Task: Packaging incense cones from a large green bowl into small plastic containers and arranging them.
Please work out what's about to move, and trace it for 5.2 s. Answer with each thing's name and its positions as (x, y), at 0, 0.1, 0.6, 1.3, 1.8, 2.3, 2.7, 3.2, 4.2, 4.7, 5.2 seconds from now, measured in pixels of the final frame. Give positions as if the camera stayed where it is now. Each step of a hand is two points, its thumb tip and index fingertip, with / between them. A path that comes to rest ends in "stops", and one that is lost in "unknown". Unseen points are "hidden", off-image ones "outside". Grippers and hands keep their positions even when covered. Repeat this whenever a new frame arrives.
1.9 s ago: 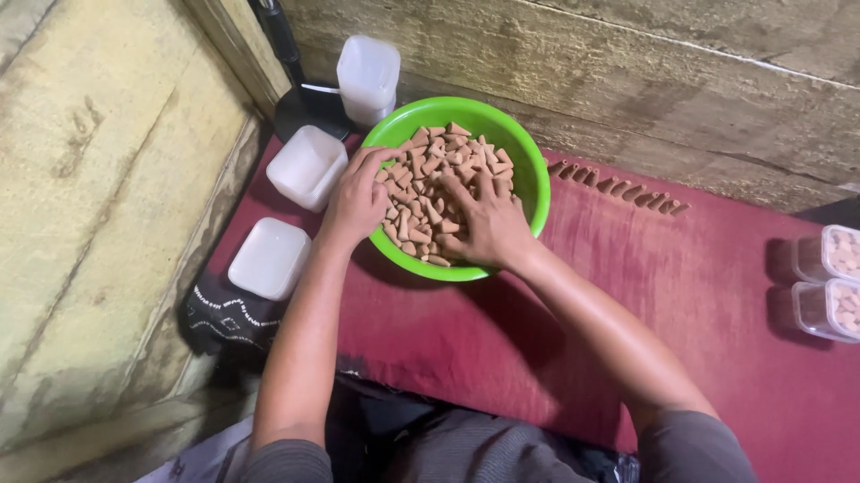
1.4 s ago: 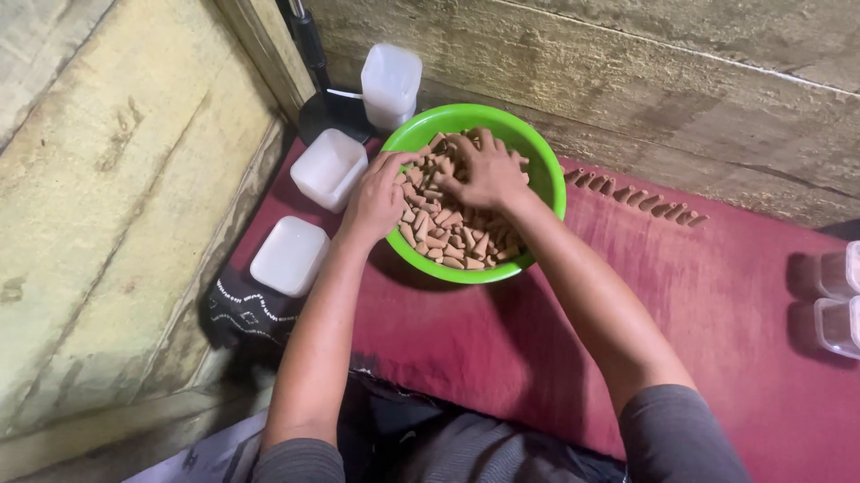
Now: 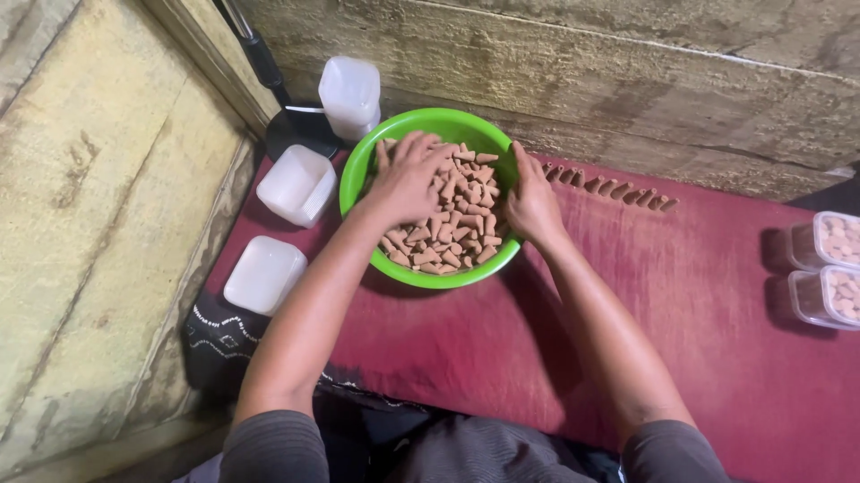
clear plastic container: (296, 184) (296, 184) (296, 184) (296, 184) (296, 184) (296, 184) (300, 177) (300, 180) (408, 201) (576, 269) (636, 268)
left hand: (430, 193)/(456, 152) (457, 215)/(493, 182) (462, 222)/(474, 199) (486, 229)/(484, 198) (390, 219)/(404, 196) (368, 213)/(379, 187) (317, 197)/(293, 171) (316, 203)/(275, 154) (346, 202)/(376, 173) (590, 242)/(607, 222) (646, 250)/(656, 225)
right hand: (517, 191)/(514, 144) (516, 188)/(517, 143) (509, 181)/(514, 151) (512, 182)/(516, 152) (416, 181)/(423, 153) (425, 242)/(407, 230) (460, 218)/(458, 212) (404, 198)/(403, 188) (447, 171)/(450, 160) (616, 288)/(605, 270) (585, 338)/(584, 282)

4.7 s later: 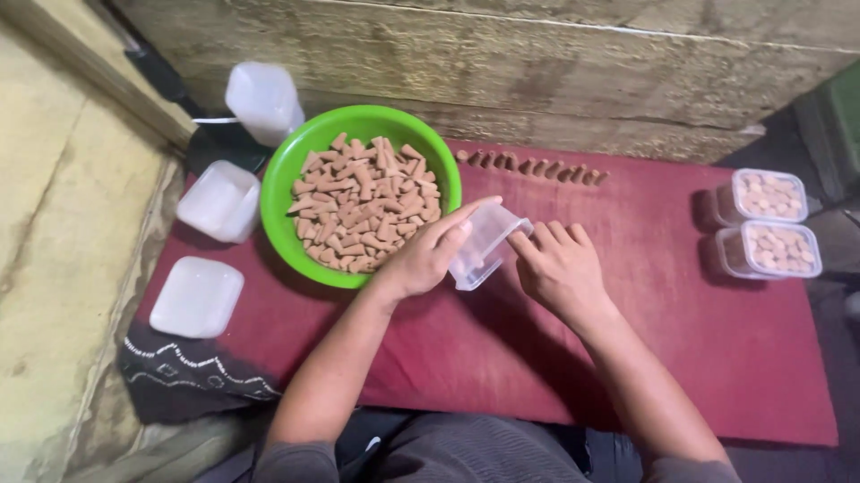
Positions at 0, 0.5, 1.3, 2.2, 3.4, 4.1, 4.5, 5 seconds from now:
clear plastic container: (486, 244) (539, 232) (511, 230) (509, 235) (504, 228) (504, 229) (495, 212) (499, 230)
left hand: (477, 218)/(499, 193) (534, 215)/(551, 186) (474, 220)/(513, 185) (494, 222)/(521, 195) (487, 212)/(503, 188) (490, 210)/(508, 193) (467, 199)/(479, 165) (448, 204)/(500, 184)
right hand: (532, 254)/(517, 239) (512, 308)/(503, 253) (484, 323)/(502, 317) (511, 271)/(507, 234) (507, 269)/(500, 237) (492, 294)/(499, 286) (540, 249)/(543, 242) (527, 254)/(519, 228)

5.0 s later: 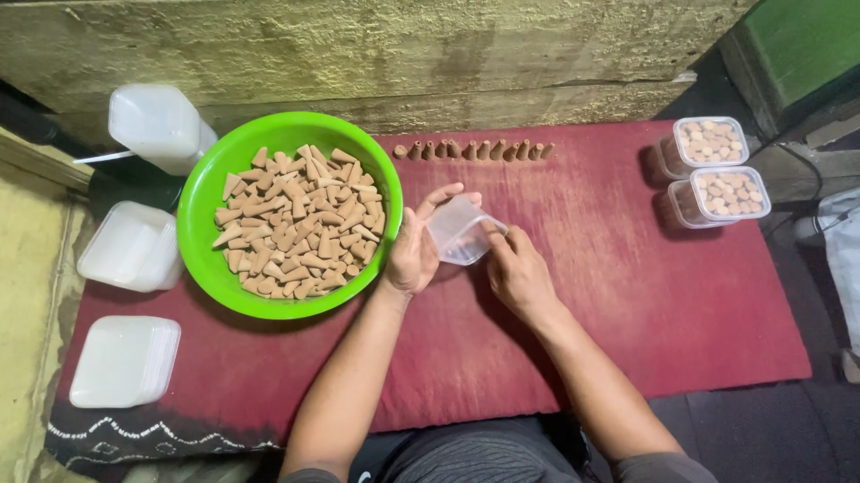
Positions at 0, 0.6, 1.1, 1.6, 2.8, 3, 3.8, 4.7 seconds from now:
left hand: (405, 210)/(459, 183) (429, 213)/(456, 189) (443, 214)/(472, 195) (452, 213)/(477, 201) (429, 203)/(448, 187) (436, 204)/(454, 189) (413, 212)/(460, 188) (425, 201)/(468, 189)
right hand: (496, 253)/(484, 227) (468, 268)/(455, 261) (468, 271)/(480, 267) (451, 292)/(460, 281) (483, 264)/(489, 251) (501, 252)/(499, 264) (461, 289)/(468, 264) (477, 267)/(473, 253)

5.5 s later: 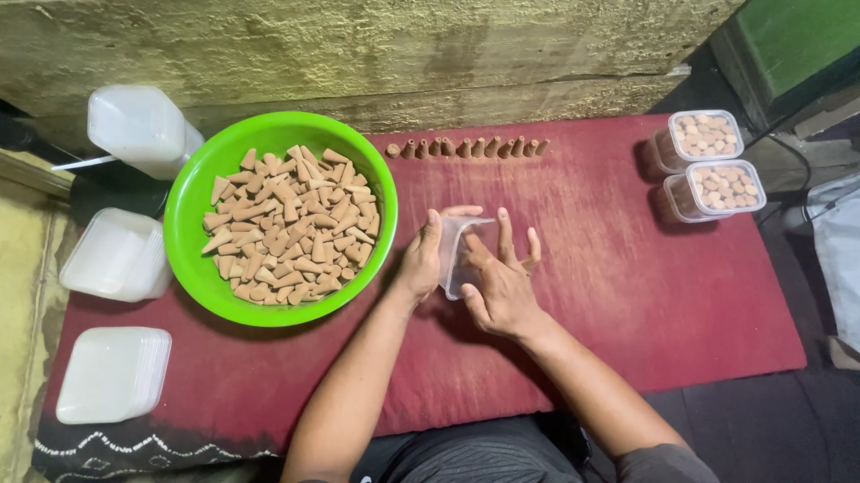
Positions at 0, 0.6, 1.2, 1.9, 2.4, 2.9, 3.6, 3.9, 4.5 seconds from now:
left hand: (431, 212)/(483, 210) (408, 213)/(462, 194) (408, 225)/(459, 202) (420, 209)/(473, 206) (428, 214)/(479, 211) (431, 214)/(479, 214) (423, 213)/(471, 207) (439, 217)/(479, 210) (416, 208)/(468, 197)
right hand: (463, 285)/(465, 254) (460, 291)/(454, 265) (458, 296)/(470, 287) (479, 273)/(476, 272) (459, 288)/(465, 273) (450, 289)/(452, 267) (453, 315)/(442, 287) (451, 298)/(449, 271) (468, 280)/(471, 261)

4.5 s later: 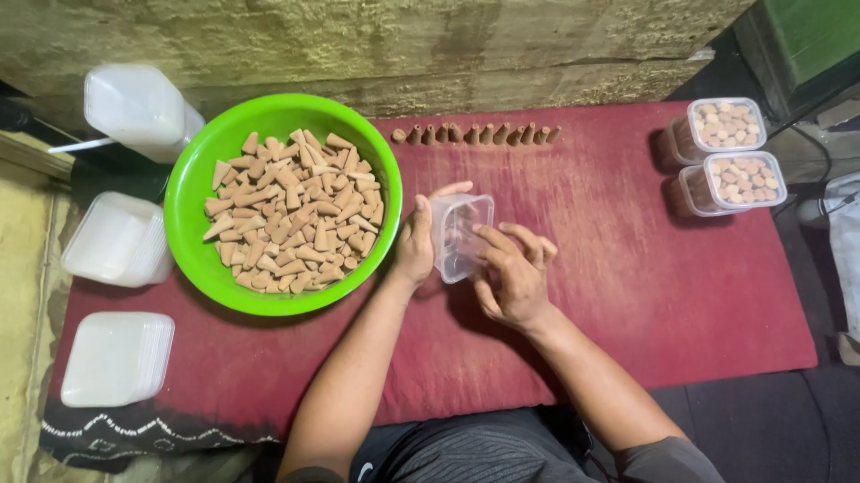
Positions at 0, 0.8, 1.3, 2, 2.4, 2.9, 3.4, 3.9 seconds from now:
clear plastic container: (462, 235) (462, 227) (467, 235) (476, 234) (484, 232) (482, 224) (522, 225) (512, 228)
left hand: (421, 198)/(475, 187) (430, 208)/(467, 186) (442, 217)/(482, 196) (478, 243)/(464, 184) (482, 238)/(478, 187) (450, 213)/(456, 185) (479, 238)/(490, 222) (488, 245)/(494, 209)
right hand: (473, 272)/(476, 253) (505, 260)/(486, 252) (471, 277)/(472, 255) (509, 235)/(515, 236) (480, 250)/(509, 192) (491, 257)/(497, 219) (509, 260)/(530, 204) (500, 251)/(533, 195)

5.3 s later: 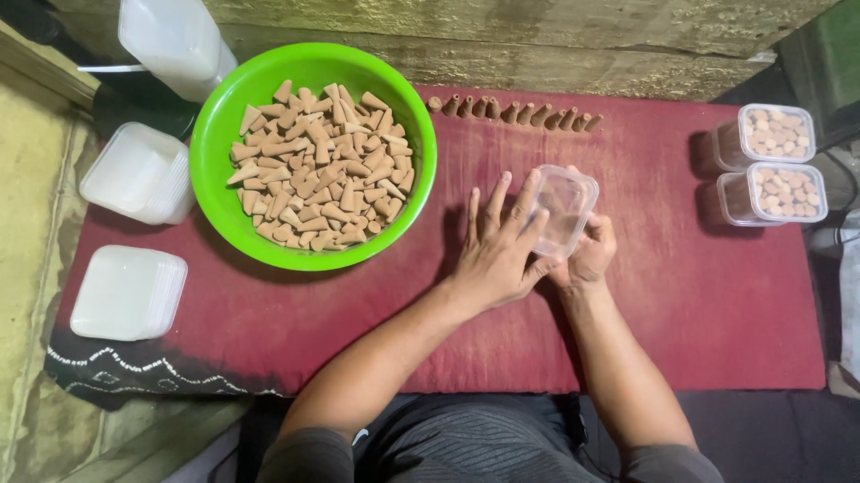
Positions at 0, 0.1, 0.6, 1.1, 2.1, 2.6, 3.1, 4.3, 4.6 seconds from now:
clear plastic container: (556, 212) (562, 211) (559, 217) (545, 222) (553, 228) (572, 227) (514, 210) (506, 199) (512, 217)
left hand: (561, 260)/(545, 212) (564, 264)/(547, 232) (557, 274)/(569, 211) (531, 270)/(563, 213) (545, 271)/(563, 253) (522, 218)/(527, 188) (486, 185)/(516, 197) (473, 181)/(503, 175) (470, 193)/(494, 196)
right hand: (595, 207)/(570, 177) (598, 208)/(572, 180) (589, 212)/(558, 183) (581, 211)/(549, 190) (592, 207)/(554, 189) (604, 201)/(568, 173) (566, 219)/(586, 195) (591, 216)/(572, 234) (496, 268)/(580, 174)

